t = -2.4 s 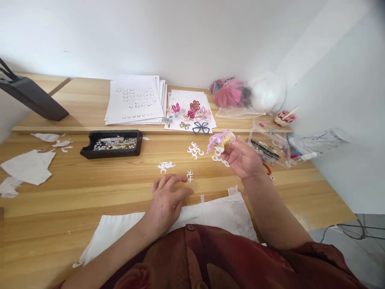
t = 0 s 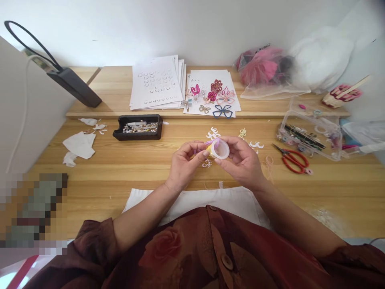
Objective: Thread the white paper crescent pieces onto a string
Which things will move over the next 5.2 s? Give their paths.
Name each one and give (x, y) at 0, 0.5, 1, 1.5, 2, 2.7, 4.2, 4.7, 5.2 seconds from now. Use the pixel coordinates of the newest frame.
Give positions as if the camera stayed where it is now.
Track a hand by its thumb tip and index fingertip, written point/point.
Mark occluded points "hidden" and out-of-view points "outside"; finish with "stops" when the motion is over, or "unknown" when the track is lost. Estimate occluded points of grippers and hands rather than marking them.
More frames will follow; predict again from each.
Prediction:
white spool of gold wire with purple tie: (218, 149) (219, 150) (216, 154) (218, 148) (217, 155) (221, 156) (231, 149) (231, 152) (236, 146)
left hand: (210, 151)/(206, 148) (205, 147)/(204, 153) (208, 148)/(204, 154) (214, 158)/(208, 144) (208, 150)/(205, 144) (202, 144)/(198, 151) (191, 137)/(196, 142) (213, 162)/(211, 163) (209, 155)/(205, 158)
right hand: (214, 159)/(218, 142) (214, 159)/(217, 142) (213, 163)/(214, 145) (221, 154)/(217, 142) (219, 156)/(212, 146) (228, 150)/(211, 149) (230, 147)/(221, 144) (230, 153)/(222, 148) (233, 144)/(226, 140)

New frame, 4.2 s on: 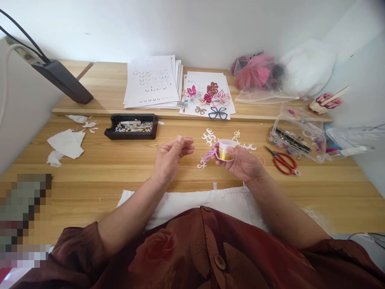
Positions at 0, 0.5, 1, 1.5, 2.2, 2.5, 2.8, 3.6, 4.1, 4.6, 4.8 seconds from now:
white spool of gold wire with purple tie: (226, 150) (226, 153) (230, 148) (226, 151) (224, 149) (243, 138) (255, 144) (248, 148) (231, 156) stops
left hand: (187, 138)/(191, 143) (208, 163)/(206, 164) (205, 156)/(200, 159) (194, 148)/(193, 150) (193, 146)/(190, 148) (203, 137)/(200, 138) (214, 133)/(207, 136) (211, 150)/(202, 154) (203, 157)/(193, 159) stops
right hand: (225, 148)/(216, 146) (225, 154)/(217, 150) (228, 146)/(221, 141) (224, 150)/(217, 144) (219, 152)/(217, 145) (236, 144)/(233, 132) (257, 142)/(244, 137) (244, 151)/(239, 142) (223, 162)/(224, 153) (223, 160)/(220, 148) (224, 160)/(220, 148)

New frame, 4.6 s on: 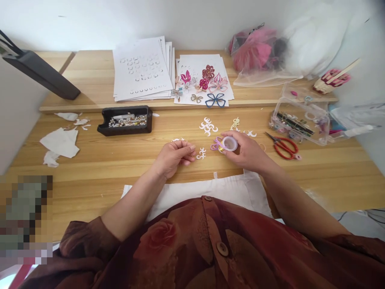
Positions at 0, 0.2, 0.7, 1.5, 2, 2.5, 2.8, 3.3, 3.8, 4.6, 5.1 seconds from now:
red-handled scissors: (282, 145) (282, 145) (282, 145) (282, 146) (293, 156) (309, 160) (311, 146) (317, 145) (324, 140) (321, 147) (324, 145)
small pink thread bobbin: (298, 157) (298, 157) (298, 157) hidden hidden (286, 192) (287, 173) (288, 143) stops
right hand: (223, 149)/(219, 137) (223, 149)/(219, 138) (235, 147)/(235, 130) (290, 148)/(287, 148) (290, 163)/(304, 163) (301, 166)/(317, 166) (306, 150)/(307, 149) (320, 150)/(315, 143) (315, 146)/(311, 146) (292, 158)/(308, 143) (301, 156)/(310, 139)

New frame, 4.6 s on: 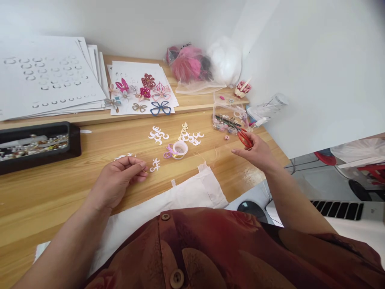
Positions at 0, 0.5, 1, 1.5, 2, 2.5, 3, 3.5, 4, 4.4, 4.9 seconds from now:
red-handled scissors: (244, 136) (245, 135) (239, 136) (257, 134) (262, 130) (265, 132) (264, 132) (183, 183) (150, 176) (146, 177) (147, 176)
left hand: (151, 165)/(142, 167) (151, 165)/(142, 167) (153, 165)/(144, 168) (154, 165)/(148, 169) (155, 165)/(148, 168) (155, 165)/(147, 169) (155, 165)/(148, 169) (146, 162)/(140, 165) stops
right hand: (230, 149)/(237, 135) (234, 146)/(237, 132) (236, 144)/(235, 132) (252, 135)/(257, 134) (257, 131)/(251, 129) (265, 129)/(256, 128) (261, 129)/(256, 129) (182, 177)/(182, 190) (145, 169)/(158, 185) (142, 168)/(155, 183) (142, 170)/(156, 182)

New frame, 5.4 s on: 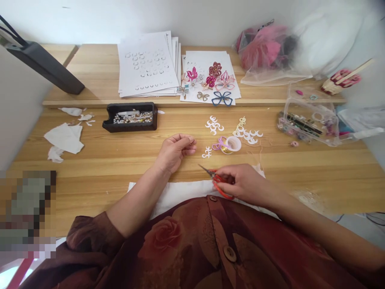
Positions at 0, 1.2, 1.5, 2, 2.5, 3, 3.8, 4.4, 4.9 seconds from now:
white spool of gold wire with purple tie: (232, 145) (232, 145) (232, 145) (232, 145) (232, 142) (269, 102) (267, 110) stops
red-handled scissors: (218, 180) (293, 170) (303, 167) (310, 166) (319, 164) stops
length of thin gold wire: (197, 144) (186, 134) (186, 134) (187, 134) (188, 134) (188, 134) (221, 149) (231, 148) (243, 151)
left hand: (196, 138)/(191, 141) (188, 131)/(182, 135) (187, 131)/(181, 134) (189, 133)/(182, 135) (189, 132)/(183, 135) (189, 133)/(184, 136) (194, 133)/(187, 137) (199, 139)/(194, 142) (217, 154)/(210, 157)
right hand: (212, 183)/(219, 187) (292, 172)/(291, 172) (301, 169)/(301, 170) (306, 155)/(305, 150) (230, 144)/(224, 134) (265, 105)/(264, 94) (259, 169)/(260, 171) (270, 158)/(274, 161) (272, 145)/(276, 147)

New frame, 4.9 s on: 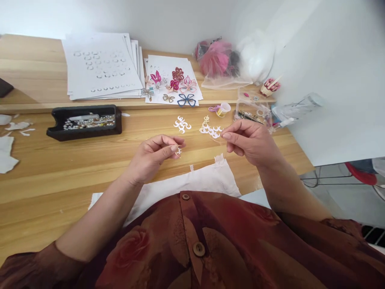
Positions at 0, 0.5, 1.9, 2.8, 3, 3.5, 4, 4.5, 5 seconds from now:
length of thin gold wire: (202, 142) (225, 153) (177, 144) (173, 141) (174, 142) (176, 149) (177, 152) (183, 142) (183, 142)
left hand: (180, 147)/(176, 151) (219, 178)/(210, 178) (173, 144)/(167, 146) (160, 136)/(154, 135) (166, 139)/(162, 138) (175, 148)/(173, 151) (174, 150)/(171, 155) (175, 154)/(174, 153) (161, 152)/(170, 152)
right hand: (220, 134)/(225, 136) (233, 130)/(237, 133) (182, 142)/(184, 145) (186, 141)/(186, 143) (184, 143)/(184, 145) (178, 150)/(178, 150) (174, 158)/(173, 135) (183, 142)/(185, 146) (185, 142)/(187, 145)

